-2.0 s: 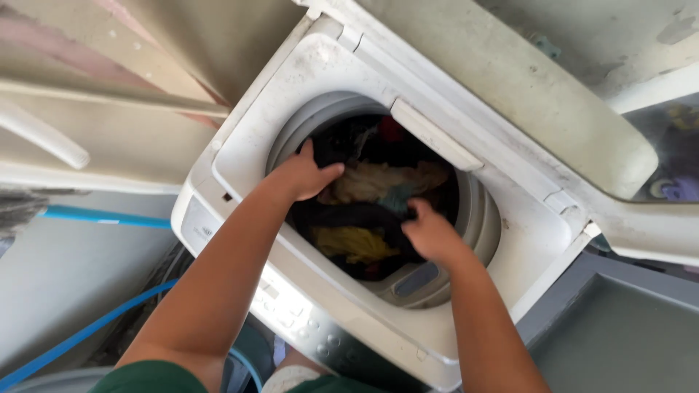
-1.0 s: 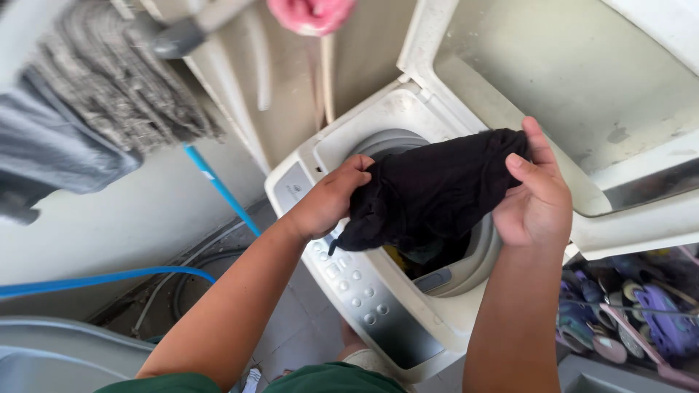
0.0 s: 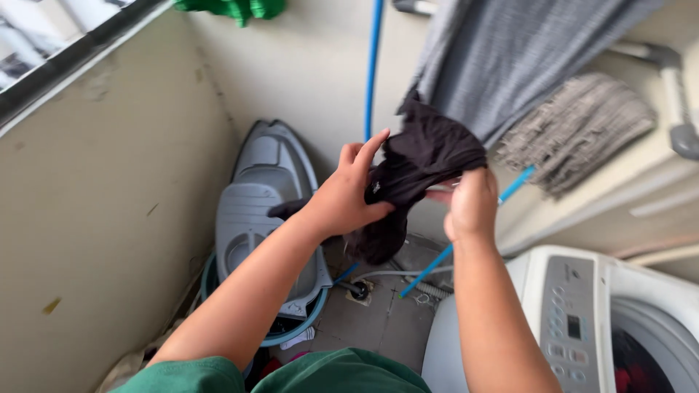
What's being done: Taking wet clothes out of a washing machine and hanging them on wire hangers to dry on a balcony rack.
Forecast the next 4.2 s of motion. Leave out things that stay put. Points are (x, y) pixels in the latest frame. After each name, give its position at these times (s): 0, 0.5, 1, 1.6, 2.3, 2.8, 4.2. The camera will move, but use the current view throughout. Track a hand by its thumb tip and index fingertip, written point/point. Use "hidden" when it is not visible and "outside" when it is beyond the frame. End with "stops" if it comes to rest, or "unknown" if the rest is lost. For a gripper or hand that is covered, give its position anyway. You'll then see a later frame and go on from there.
black T-shirt: (415, 169) (283, 210) (245, 225) (181, 234) (202, 245) (187, 235) outside
left hand: (388, 210)/(386, 132) (265, 146)/(248, 133) (157, 203)/(143, 178) (28, 233)/(77, 198) (82, 267)/(110, 243) (68, 268)/(80, 231) outside
right hand: (470, 150)/(455, 143) (339, 162)/(318, 154) (285, 118)/(268, 119) (224, 115)/(202, 109) (244, 136)/(235, 132) (235, 151)/(224, 130) outside

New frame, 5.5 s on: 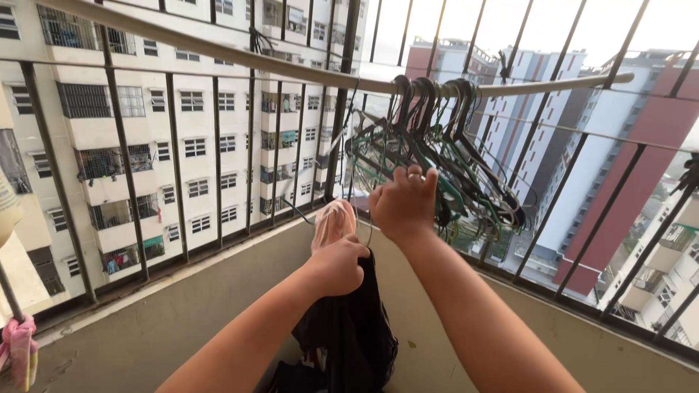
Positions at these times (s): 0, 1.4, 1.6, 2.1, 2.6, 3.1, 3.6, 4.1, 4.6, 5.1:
black T-shirt: (349, 327) (366, 303) (366, 308) (359, 336) (409, 392) outside outside outside outside outside
thin wire hanger: (366, 202) (384, 192) (386, 197) (412, 225) outside outside outside outside outside outside
left hand: (353, 267)/(368, 255) (401, 229)/(381, 244) (410, 233)/(372, 254) (386, 286)/(395, 266) (425, 318)/(454, 309) (558, 379)/(613, 385) outside outside outside outside
right hand: (377, 192)/(395, 196) (394, 179)/(388, 186) (403, 172)/(399, 167) (493, 249)/(489, 223) outside outside outside outside outside outside

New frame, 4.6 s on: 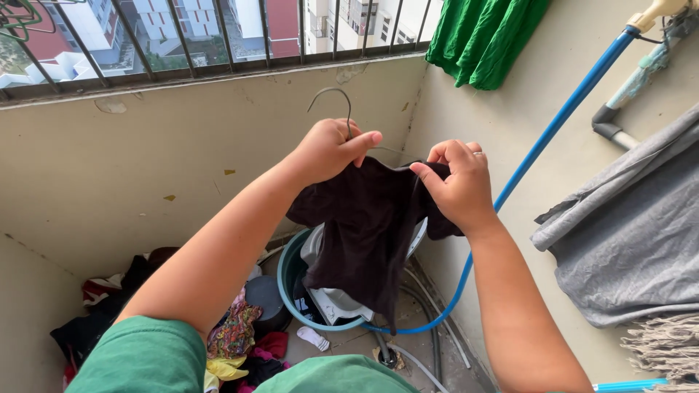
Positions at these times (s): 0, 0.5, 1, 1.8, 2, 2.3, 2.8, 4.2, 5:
black T-shirt: (369, 224) (395, 234) (426, 229) (361, 187) (352, 184) (347, 167) (471, 31) outside outside
thin wire hanger: (355, 175) (397, 163) (484, 153) (389, 116) (383, 94) (405, 67) outside hidden hidden
left hand: (378, 134)/(351, 161) (389, 152)/(382, 149) (323, 164)/(338, 145) (371, 94)/(378, 95) (361, 64)/(369, 67) (383, 37)/(394, 38) outside outside (504, 320)/(520, 328)
right hand: (417, 167)/(435, 163) (436, 153)/(446, 148) (521, 145)/(531, 146) (467, 180)/(477, 163) (496, 211)/(501, 209) (487, 159)/(483, 154) outside outside outside

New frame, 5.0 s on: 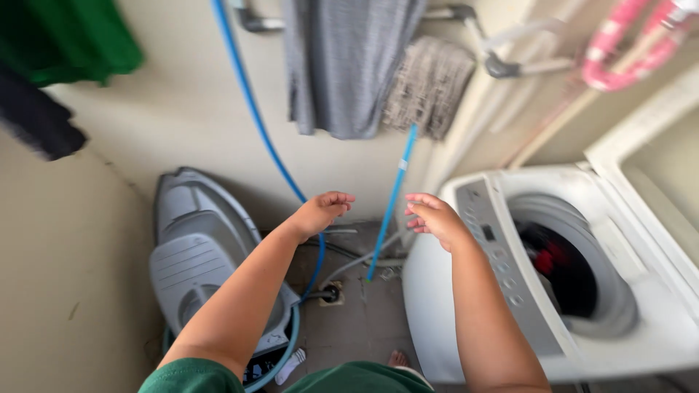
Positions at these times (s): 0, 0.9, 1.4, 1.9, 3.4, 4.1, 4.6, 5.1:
light teal T-shirt: hidden (541, 328) (541, 328) (567, 321) outside outside outside (607, 213)
yellow garment: hidden (526, 312) (526, 312) (526, 312) (582, 286) (557, 279) stops
left hand: (344, 209)/(353, 200) (572, 272)/(577, 271) (556, 282)/(556, 281) (550, 278)/(546, 275) (562, 280)/(556, 275) (607, 222)/(619, 213) (578, 156)/(596, 152) unknown
right hand: (411, 205)/(406, 198) (603, 311)/(595, 312) (569, 318)/(567, 314) (531, 330)/(559, 315) outside outside unknown

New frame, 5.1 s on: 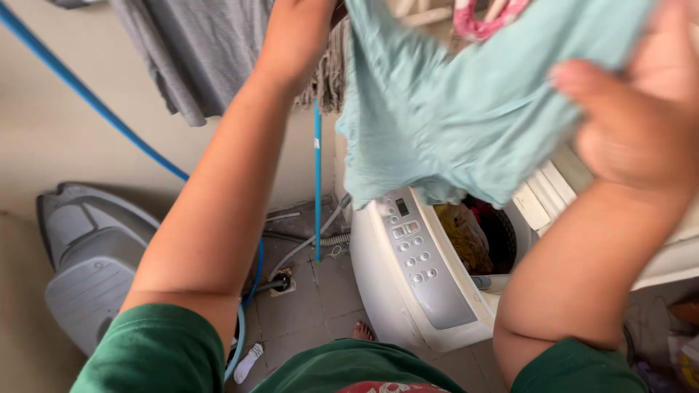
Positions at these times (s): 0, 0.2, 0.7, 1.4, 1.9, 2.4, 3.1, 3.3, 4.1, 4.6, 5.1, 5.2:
light teal T-shirt: (464, 115) (373, 149) (253, 226) (93, 281) (55, 368) outside outside outside outside outside outside outside
right hand: (579, 85)/(610, 23) (406, 86)/(390, 40) (291, 48)/(287, 52) (132, 160)/(141, 161) (28, 237)/outside outside unknown

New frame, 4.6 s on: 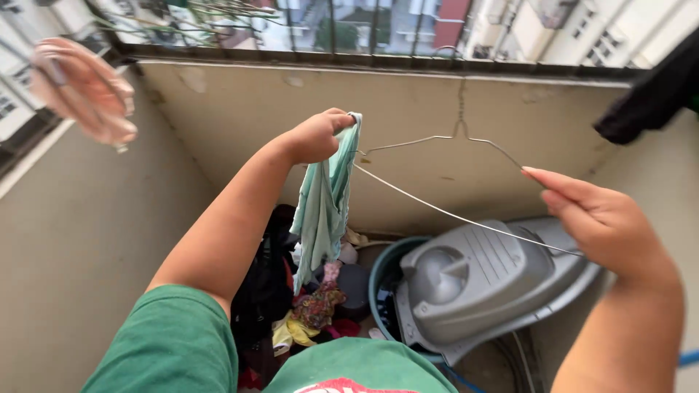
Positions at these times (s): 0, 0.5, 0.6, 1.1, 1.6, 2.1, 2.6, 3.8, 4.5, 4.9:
light teal T-shirt: (324, 207) (466, 204) (484, 213) (477, 268) (480, 261) (457, 180) (463, 215) (442, 199) (466, 253) (494, 246)
silver wire hanger: (459, 178) (516, 182) (519, 173) (512, 184) (606, 219) outside outside outside (598, 173) (577, 160)
left hand: (330, 143)/(358, 124) (481, 149)/(525, 152) (502, 148)/(538, 153) (540, 175)/(498, 194) (523, 187)/(526, 179) (568, 135)/(585, 83) (649, 103)/(658, 97) (589, 139)/(595, 146) (503, 127)/(506, 136) (490, 133)/(494, 142)
right hand: (549, 199)/(531, 175) (520, 242)/(490, 224) (508, 241)/(486, 230) (607, 255)/(618, 268) (690, 239)/(698, 243) outside (512, 237)/(541, 222) (459, 215)/(478, 202) (614, 284)/(624, 276) (646, 288)/(655, 283)

